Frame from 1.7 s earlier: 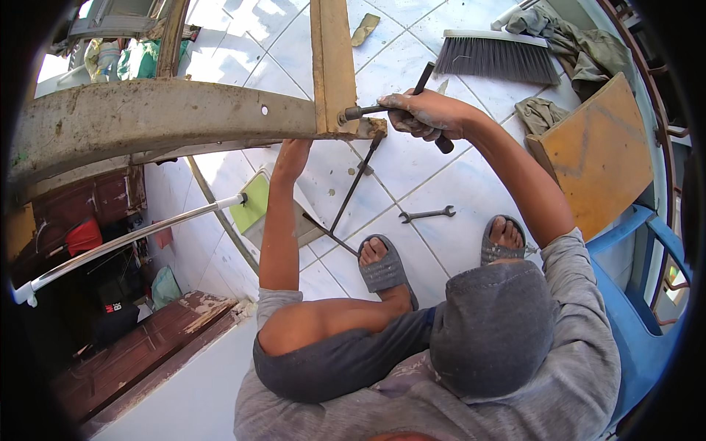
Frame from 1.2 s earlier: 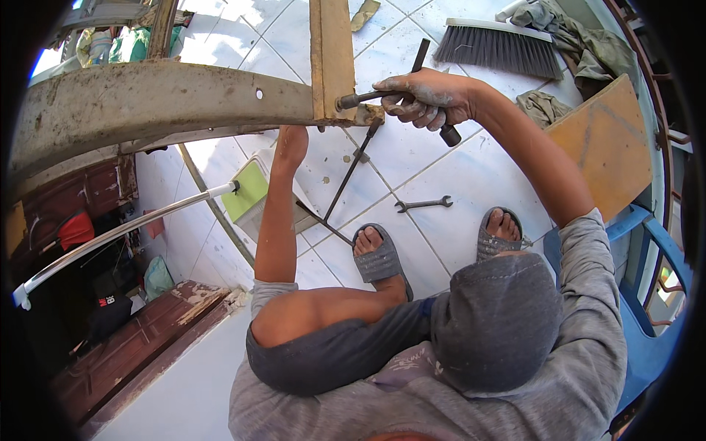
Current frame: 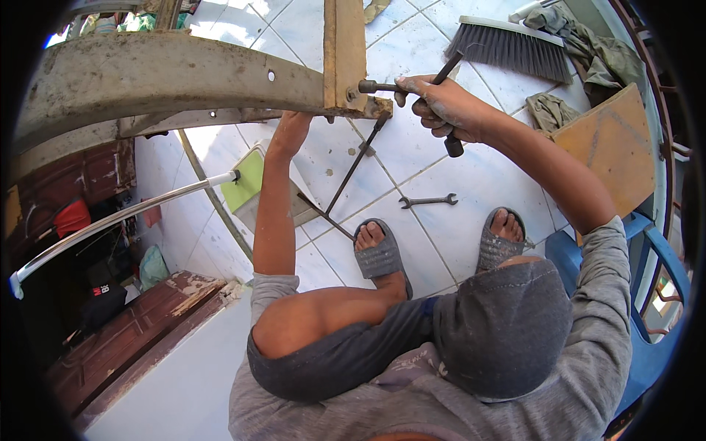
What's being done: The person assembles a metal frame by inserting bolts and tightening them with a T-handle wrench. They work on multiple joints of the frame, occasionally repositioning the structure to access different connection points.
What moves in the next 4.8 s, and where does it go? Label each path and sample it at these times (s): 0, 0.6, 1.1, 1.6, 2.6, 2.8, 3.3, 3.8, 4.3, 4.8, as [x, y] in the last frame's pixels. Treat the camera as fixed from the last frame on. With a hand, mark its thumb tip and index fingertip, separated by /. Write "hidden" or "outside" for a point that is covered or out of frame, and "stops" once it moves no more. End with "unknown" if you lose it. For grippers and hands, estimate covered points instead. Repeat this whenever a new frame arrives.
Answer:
Y-shaped socket wrench: [425, 92] [411, 107] [418, 110] [421, 99] [414, 86] [414, 81] [410, 91] [399, 88] [444, 134] [446, 139]
left hand: [316, 97]/[329, 99] [323, 104]/[330, 98] [329, 98]/[338, 99] [328, 102]/[340, 101] [324, 95]/[330, 100] [327, 88]/[330, 101] [316, 102]/[324, 98] [318, 88]/[324, 94] [312, 86]/[325, 96] [293, 100]/[297, 94]
right hand: [397, 83]/[402, 105] [399, 101]/[404, 98] [405, 120]/[407, 103] [425, 120]/[390, 90] [392, 93]/[394, 88] [392, 84]/[395, 81] [363, 90]/[384, 104] [389, 88]/[393, 86] [406, 121]/[421, 121] [418, 141]/[417, 121]

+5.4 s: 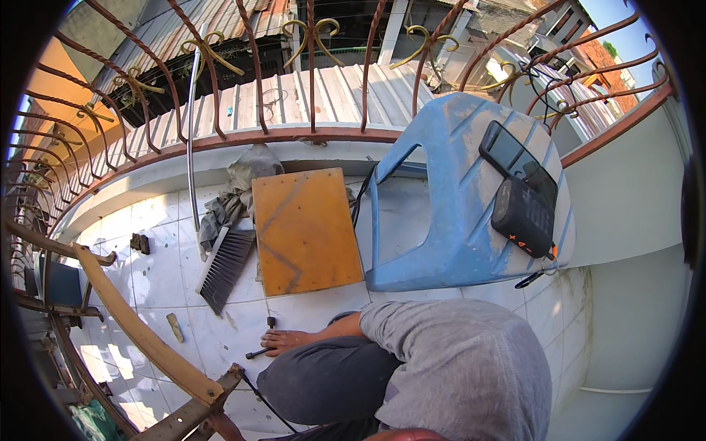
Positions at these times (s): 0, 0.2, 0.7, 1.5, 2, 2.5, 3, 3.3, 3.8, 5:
Y-shaped socket wrench: [270, 343] [275, 345] [260, 359] [231, 356] [232, 354] [231, 339] [230, 358] [226, 357] [231, 355] [226, 363]
right hand: [277, 357]/[267, 352] [274, 354]/[265, 349] [235, 356]/[256, 373] [219, 368]/[233, 376] [222, 366]/[225, 367] [221, 353]/[229, 357] [223, 369]/[226, 370] [225, 361]/[214, 371] [220, 368]/[228, 370] [226, 372]/[219, 371]

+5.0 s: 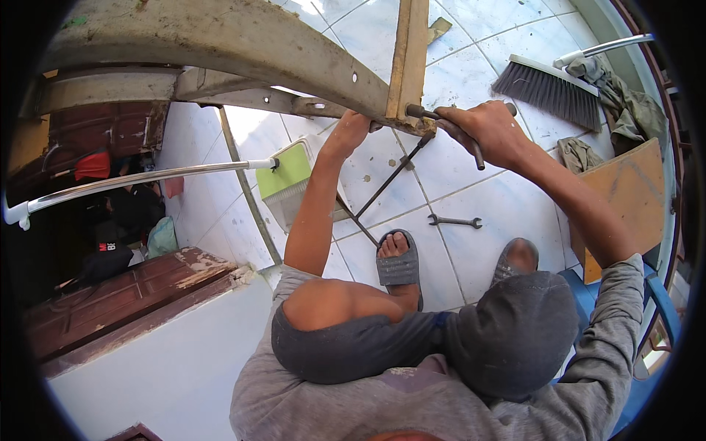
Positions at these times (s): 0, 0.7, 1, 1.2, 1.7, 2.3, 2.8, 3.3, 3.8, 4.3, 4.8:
Y-shaped socket wrench: [466, 123] [474, 119] [476, 121] [454, 121] [447, 119] [445, 121] [482, 132] [468, 125] [475, 130] [479, 124] [502, 114]
left hand: [382, 100]/[388, 112] [377, 99]/[385, 103] [367, 95]/[373, 110] [348, 108]/[359, 106] [346, 106]/[351, 100] [350, 107]/[355, 98] [367, 110]/[373, 109] [363, 107]/[370, 105] [376, 105]/[377, 111] [379, 108]/[387, 113] [373, 91]/[384, 104]
right hand: [450, 126]/[444, 112] [460, 120]/[442, 105] [462, 114]/[440, 103] [442, 117]/[427, 108] [441, 118]/[430, 105] [443, 121]/[437, 110] [461, 125]/[454, 113] [442, 111]/[426, 128] [456, 130]/[449, 115] [458, 112]/[439, 129] [478, 107]/[472, 102]

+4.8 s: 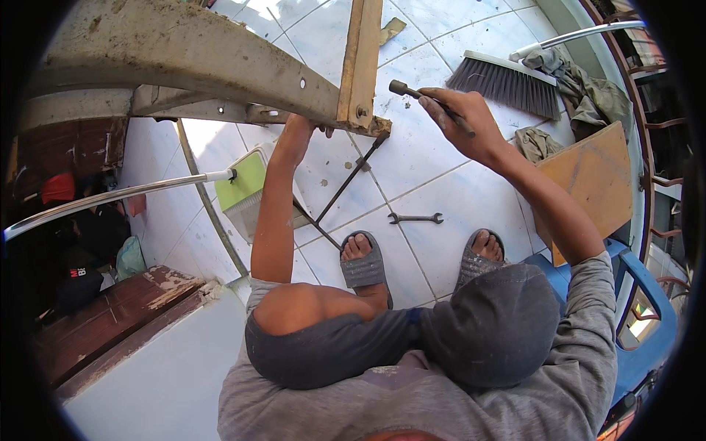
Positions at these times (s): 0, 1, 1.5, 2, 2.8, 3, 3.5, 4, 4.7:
Y-shaped socket wrench: [448, 109] [423, 122] [424, 121] [431, 122] [423, 119] [414, 114] [439, 141] [421, 129] [429, 132]
left hand: [316, 98]/[328, 110] [312, 107]/[324, 114] [315, 100]/[327, 114] [325, 112]/[333, 117] [317, 117]/[328, 120] [325, 109]/[336, 113] stops
right hand: [423, 105]/[416, 100] [401, 113]/[383, 130] [405, 120]/[387, 109] [410, 112]/[391, 125] [397, 115]/[384, 127] [396, 122]/[390, 116] [409, 136]/[402, 127] [402, 117]/[388, 115] [404, 122]/[398, 122]

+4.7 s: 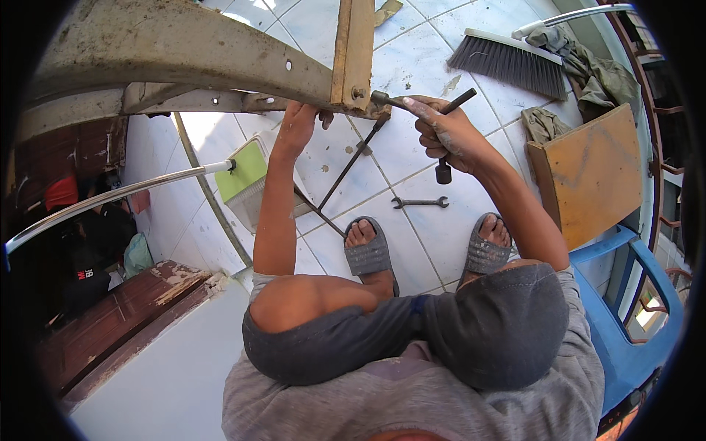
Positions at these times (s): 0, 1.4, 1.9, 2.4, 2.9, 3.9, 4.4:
Y-shaped socket wrench: [435, 112] [420, 116] [422, 110] [417, 119] [392, 96] [436, 107] [429, 101]
small metal nut: hidden hidden hidden [377, 163] [395, 139] stops
left hand: [320, 91]/[334, 96] [318, 96]/[325, 106] [313, 82]/[323, 91] [379, 164]/[377, 159] [325, 91]/[337, 92] [329, 94]/[341, 95] [308, 113]/[326, 115]
right hand: [408, 102]/[402, 102] [400, 105]/[384, 109] [410, 117]/[381, 110] [388, 101]/[390, 123] [360, 85]/[366, 94] [418, 95]/[400, 97] [411, 111]/[395, 92]

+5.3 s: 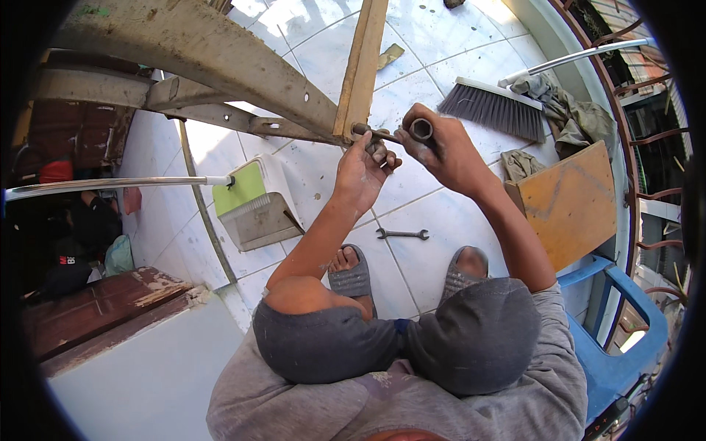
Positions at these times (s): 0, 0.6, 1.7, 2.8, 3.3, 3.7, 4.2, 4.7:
double open-ended spanner: [403, 234] [403, 234] [403, 234] [403, 234] [415, 226] [440, 227] stops
left hand: [366, 130]/[384, 139] [377, 123]/[385, 136] [385, 119]/[390, 132] [363, 116]/[378, 133] stops
right hand: [400, 137]/[413, 133] [442, 171]/[415, 191] [451, 194]/[417, 187] [423, 173]/[397, 199] [425, 232]/[423, 226] [440, 230]/[429, 226] [448, 216]/[431, 230] [445, 218]/[433, 231]

